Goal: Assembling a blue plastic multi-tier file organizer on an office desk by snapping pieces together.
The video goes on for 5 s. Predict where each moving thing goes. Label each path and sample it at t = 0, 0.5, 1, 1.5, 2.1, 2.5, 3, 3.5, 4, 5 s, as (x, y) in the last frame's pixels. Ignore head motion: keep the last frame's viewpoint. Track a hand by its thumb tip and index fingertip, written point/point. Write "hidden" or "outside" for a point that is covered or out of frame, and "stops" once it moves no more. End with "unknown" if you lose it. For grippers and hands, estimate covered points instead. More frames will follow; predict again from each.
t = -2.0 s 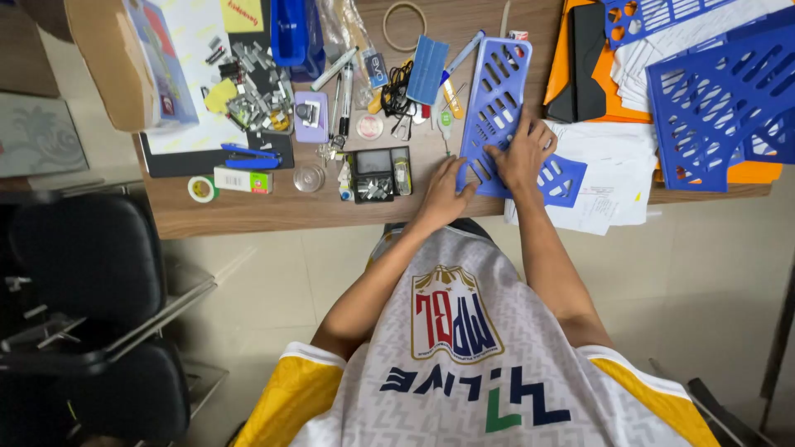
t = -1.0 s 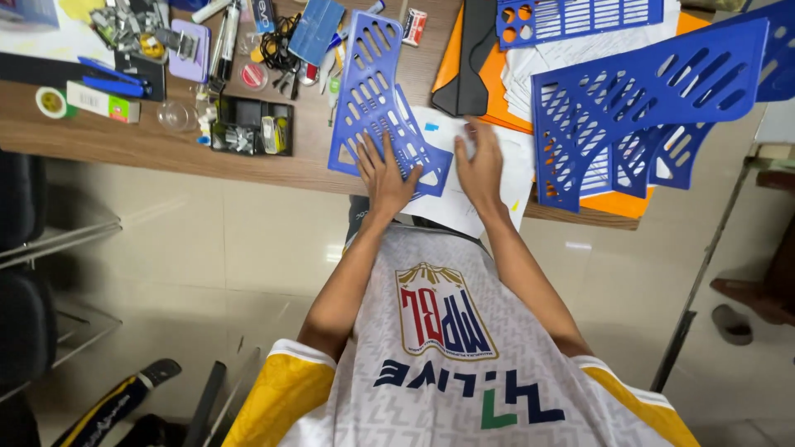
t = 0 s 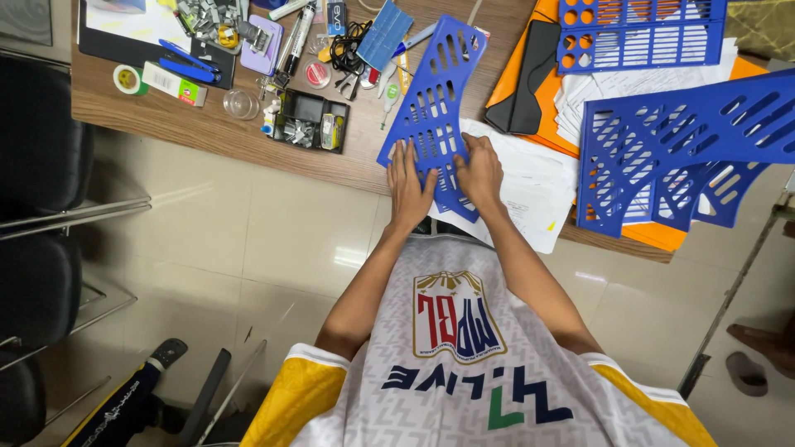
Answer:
blue slotted divider panel: (435, 118) (491, 112) (619, 118) (753, 183) outside outside (777, 60) (753, 11) outside outside
blue organizer base with upright dividers: (658, 159) (658, 159) (658, 159) (710, 144) (710, 116) (687, 136) (697, 147) (692, 155) (700, 147) (700, 155)
left hand: (435, 171)/(408, 141) (460, 167)/(426, 145) (576, 170)/(547, 140) (674, 198)/(665, 147) (687, 153)/(663, 123) (667, 153)/(647, 119) (682, 145)/(656, 112) (698, 159)/(670, 115) (705, 155)/(673, 110) (711, 163)/(680, 113)
right hand: (457, 158)/(464, 134) (522, 166)/(525, 146) (639, 178)/(643, 169) (745, 192)/(748, 193) outside outside (756, 104)/(769, 87) (724, 41)/(785, 12) (734, 5)/outside (738, 25)/outside

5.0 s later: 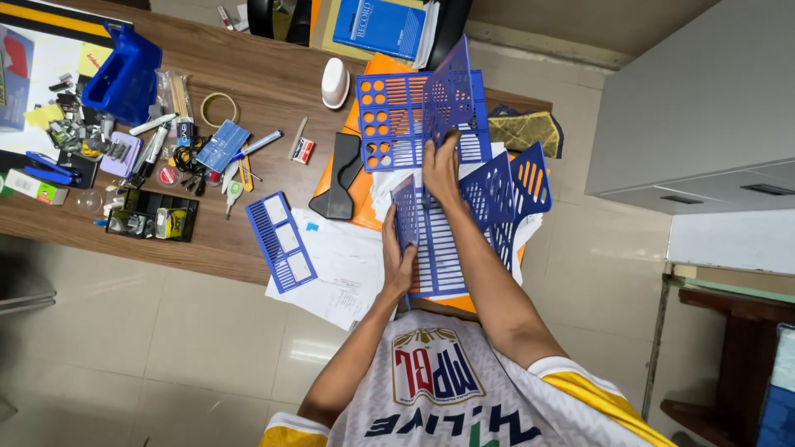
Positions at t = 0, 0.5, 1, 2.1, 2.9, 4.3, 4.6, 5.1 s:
blue slotted divider panel: (447, 102) (423, 107) (443, 99) (438, 114) (435, 118) (446, 140) (447, 134) (439, 142)
blue organizer base with upright dividers: (453, 238) (453, 243) (454, 242) (455, 249) (455, 251) (449, 257) (446, 247) (441, 245)
left hand: (416, 246)/(392, 207) (416, 248)/(394, 208) (417, 248)/(394, 210) (416, 250)/(394, 213) (417, 252)/(395, 216) (412, 244)/(376, 217) (400, 269)/(369, 275) (391, 268)/(384, 269)
right hand: (431, 143)/(446, 126) (424, 163)/(430, 161) (428, 152)/(432, 156) (429, 158)/(431, 154) (430, 160)/(435, 162) (437, 193)/(432, 200) (434, 180)/(435, 188) (432, 179)/(430, 175)

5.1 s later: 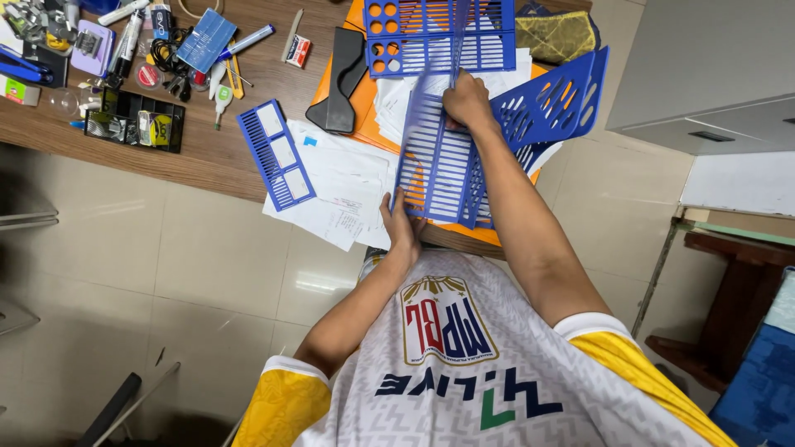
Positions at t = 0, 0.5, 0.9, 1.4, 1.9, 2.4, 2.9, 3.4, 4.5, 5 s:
blue slotted divider panel: (460, 43) (454, 72) (448, 97) (460, 91) (456, 87) (459, 89) (443, 107) (464, 105) (487, 82) (479, 91)
blue organizer base with upright dividers: (456, 164) (457, 160) (459, 156) (458, 157) (459, 156) (459, 148) (456, 145) stops
left hand: (399, 190)/(391, 193) (395, 189)/(401, 190) (396, 186)/(398, 188) (396, 187)/(395, 189) (397, 186)/(394, 190) (398, 178)/(394, 183) (396, 172)/(395, 177) (397, 174)/(394, 179) (403, 182)/(399, 180) (410, 195)/(401, 171)
right hand: (449, 90)/(446, 86) (446, 119)/(443, 123) (439, 157)/(441, 151) (440, 158)/(438, 170) (441, 162)/(440, 166) (435, 171)/(441, 167) (430, 183)/(430, 203) (432, 148)/(457, 139) (455, 117)/(459, 100) (458, 132)/(456, 118)

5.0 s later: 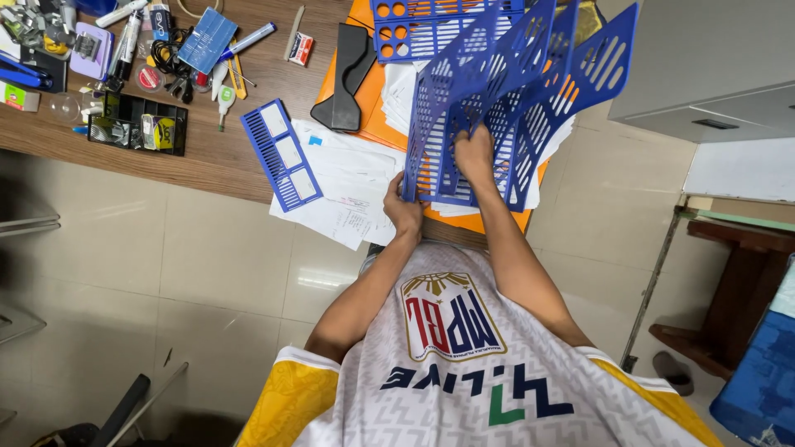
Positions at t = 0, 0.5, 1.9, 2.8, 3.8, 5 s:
blue slotted divider panel: (487, 89) (482, 90) (480, 87) (474, 90) (496, 101) (470, 95)
left hand: (418, 195)/(408, 172) (418, 187)/(409, 174) (417, 179)/(412, 168) (421, 182)/(408, 166) (416, 186)/(407, 170) (419, 175)/(409, 167)
right hand: (465, 131)/(463, 118) (462, 139)/(459, 125) (458, 142)/(454, 136) (447, 146)/(455, 128) (456, 139)/(451, 145) (445, 135)/(481, 104)

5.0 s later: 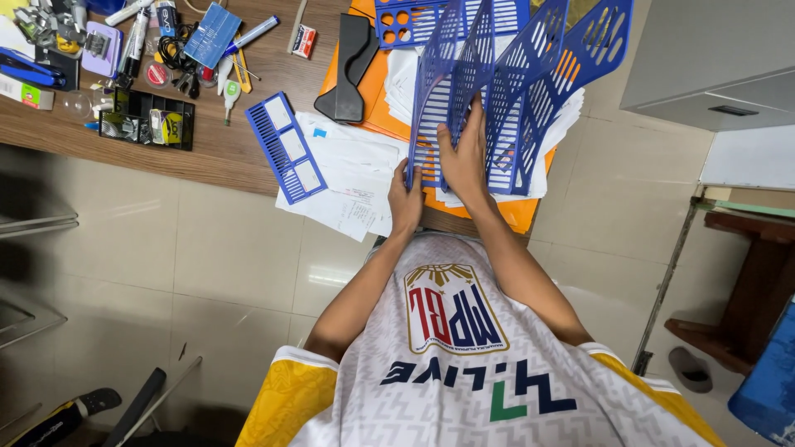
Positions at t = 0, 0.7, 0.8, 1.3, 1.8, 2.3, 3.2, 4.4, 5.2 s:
blue slotted divider panel: (468, 84) (450, 88) (444, 87) (475, 64) (472, 106) stops
blue organizer base with upright dividers: (476, 127) (463, 123) (458, 121) (461, 112) (455, 108) (455, 108) (442, 118) (444, 151) (435, 150)
blue rectangular grid panel with round holes: (441, 17) (441, 17) (441, 17) (441, 17) outside outside outside outside outside
left hand: (418, 167)/(408, 160) (410, 168)/(395, 161) (411, 167)/(389, 153) (387, 111)/(385, 92) (372, 17)/(370, 8) (397, 18)/(368, 6) outside (385, 48)/(380, 12) (358, 39)/(353, 2)
right hand: (443, 125)/(478, 93) (467, 137)/(490, 105) (478, 137)/(497, 112) (616, 60)/(609, 53) (513, 5)/outside outside outside outside outside

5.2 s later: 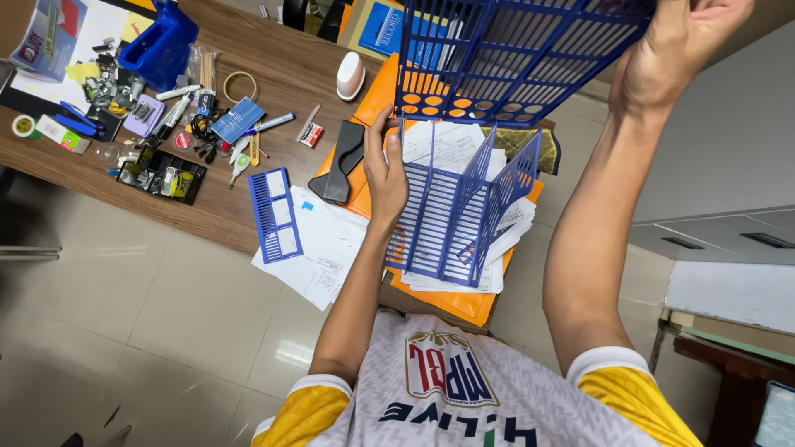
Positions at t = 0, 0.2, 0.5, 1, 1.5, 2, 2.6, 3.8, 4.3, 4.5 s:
blue rectangular grid panel with round holes: (503, 43) (507, 40) (515, 34) (543, 25) (544, 39) (553, 29) (572, 12) (565, 29) stops
left hand: (391, 134)/(390, 108) (395, 132)/(397, 105) (396, 130)/(404, 106) (421, 150)/(422, 111) (407, 139)/(411, 108) (407, 138)/(413, 103) (414, 141)/(398, 91) (413, 136)/(406, 96) (438, 177)/(412, 144) (444, 166)/(422, 140)

